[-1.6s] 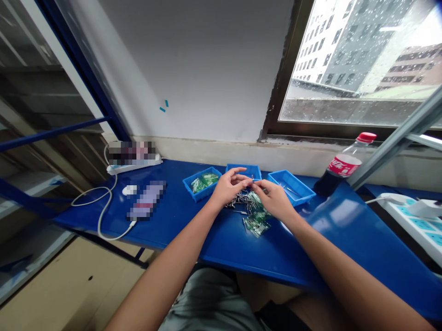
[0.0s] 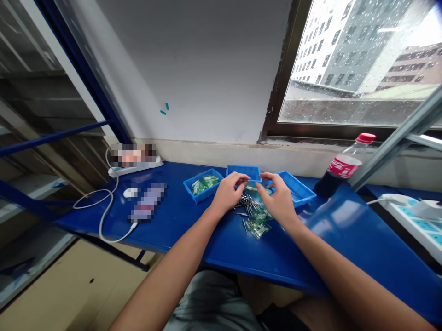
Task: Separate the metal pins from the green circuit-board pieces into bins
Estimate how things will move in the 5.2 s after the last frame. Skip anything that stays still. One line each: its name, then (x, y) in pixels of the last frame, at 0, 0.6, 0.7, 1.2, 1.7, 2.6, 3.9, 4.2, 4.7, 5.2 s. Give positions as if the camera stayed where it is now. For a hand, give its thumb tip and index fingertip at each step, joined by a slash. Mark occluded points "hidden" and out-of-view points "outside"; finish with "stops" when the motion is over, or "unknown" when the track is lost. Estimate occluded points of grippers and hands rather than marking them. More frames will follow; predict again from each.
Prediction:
left hand: (246, 183)/(251, 180) (253, 187)/(250, 179) (253, 188)/(249, 180) (251, 184)/(249, 178) (248, 184)/(248, 176) (256, 187)/(254, 181) (251, 184)/(249, 181) (253, 187)/(254, 180) (254, 188)/(249, 178) (248, 183)/(250, 178)
right hand: (257, 183)/(260, 176) (252, 186)/(257, 181) (253, 186)/(256, 182) (256, 184)/(260, 182) (254, 185)/(257, 179) (256, 185)/(259, 181) (258, 182)/(262, 179) (264, 178)/(253, 182) stops

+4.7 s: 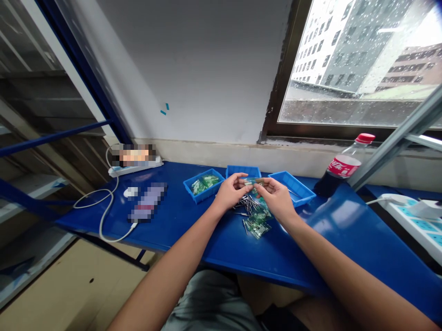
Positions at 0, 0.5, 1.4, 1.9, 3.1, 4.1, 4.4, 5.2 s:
small clear packet with green circuit board: (250, 183) (249, 179) (225, 179) (212, 179) hidden hidden hidden hidden
left hand: (253, 188)/(249, 178) (248, 183)/(249, 177) (225, 177)/(227, 176) (247, 177)/(252, 178) (253, 186)/(254, 179) (250, 193)/(247, 191) (251, 196)/(249, 191) (254, 186)/(253, 184)
right hand: (255, 184)/(255, 182) (260, 180)/(252, 183) (243, 204)/(238, 205) (250, 195)/(244, 195) (256, 189)/(255, 185) (251, 189)/(252, 189) (251, 191)/(253, 192) (252, 187)/(249, 192)

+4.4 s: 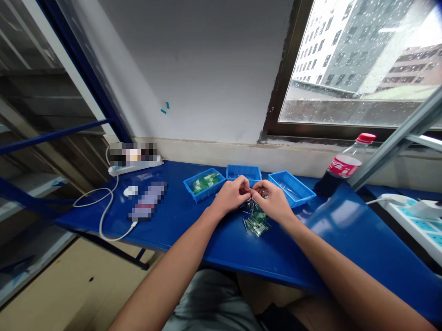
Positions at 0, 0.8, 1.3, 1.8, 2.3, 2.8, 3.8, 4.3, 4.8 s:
left hand: (251, 195)/(249, 190) (254, 185)/(253, 183) (252, 184)/(245, 183) (255, 187)/(254, 183) (255, 203)/(258, 198) (250, 190)/(254, 186) (253, 187)/(255, 179) (253, 184)/(250, 175) (256, 187)/(253, 184)
right hand: (252, 191)/(253, 191) (253, 187)/(250, 191) (248, 191)/(245, 190) (257, 182)/(254, 184) (269, 175)/(262, 181) (261, 180)/(258, 184) (255, 188)/(255, 183) (252, 186)/(253, 191) (252, 189)/(256, 186)

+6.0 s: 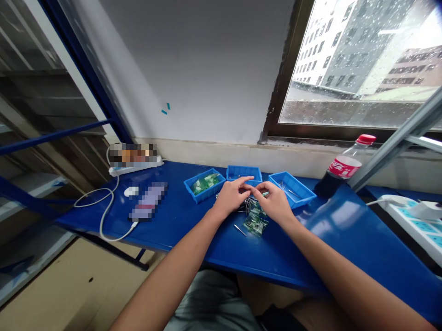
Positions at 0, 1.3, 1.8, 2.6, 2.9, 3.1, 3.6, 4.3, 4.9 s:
left hand: (249, 192)/(256, 178) (254, 184)/(255, 180) (248, 191)/(249, 170) (251, 183)/(245, 168) (254, 186)/(256, 185) (251, 185)/(256, 185) (246, 183)/(250, 186) (241, 178)/(247, 180) (242, 178)/(247, 181)
right hand: (253, 189)/(255, 193) (257, 187)/(257, 185) (252, 191)/(250, 190) (253, 188)/(253, 193) (253, 188)/(251, 194) (252, 188)/(250, 192) (249, 192)/(250, 196) (233, 227)/(232, 230) (234, 233)/(231, 239)

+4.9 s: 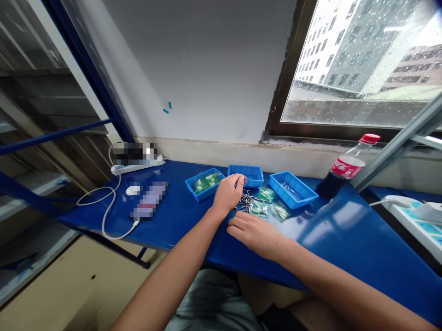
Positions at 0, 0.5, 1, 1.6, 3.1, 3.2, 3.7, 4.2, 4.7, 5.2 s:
left hand: (244, 177)/(249, 180) (250, 177)/(256, 181) (255, 185)/(256, 183) (253, 188)/(254, 185) (252, 193)/(255, 174) (253, 194)/(257, 176) (254, 185)/(251, 171) (256, 185)/(250, 184) (255, 183)/(255, 182) (257, 185)/(258, 187)
right hand: (235, 232)/(232, 238) (257, 195)/(248, 195) (257, 193)/(250, 191) (259, 189)/(254, 185) (255, 192)/(254, 192) (254, 192)/(255, 193) (256, 187)/(255, 190) (253, 189)/(251, 190) (252, 189)/(249, 192) (261, 182)/(259, 187)

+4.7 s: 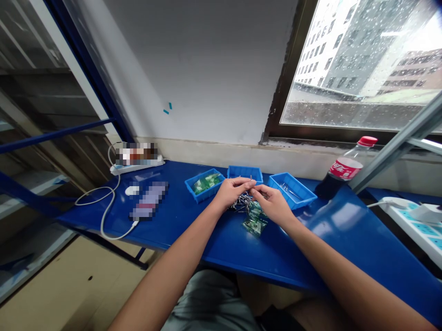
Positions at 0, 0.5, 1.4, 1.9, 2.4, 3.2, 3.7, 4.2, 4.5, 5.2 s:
small clear packet with green circuit board: hidden hidden (257, 195) (250, 184) stops
left hand: (255, 184)/(255, 183) (256, 186)/(257, 188) (258, 200)/(264, 193) (256, 189)/(252, 176) (257, 189)/(251, 176) (258, 191)/(253, 179) (257, 191)/(252, 176) (255, 188)/(250, 175) (255, 186)/(251, 176) (253, 184)/(250, 177)
right hand: (251, 190)/(249, 193) (261, 183)/(258, 188) (271, 177)/(264, 183) (257, 185)/(255, 185) (256, 186)/(257, 182) (257, 184)/(260, 183) (256, 185)/(257, 184) (255, 186)/(257, 183) (256, 185)/(258, 183) (257, 184)/(261, 179)

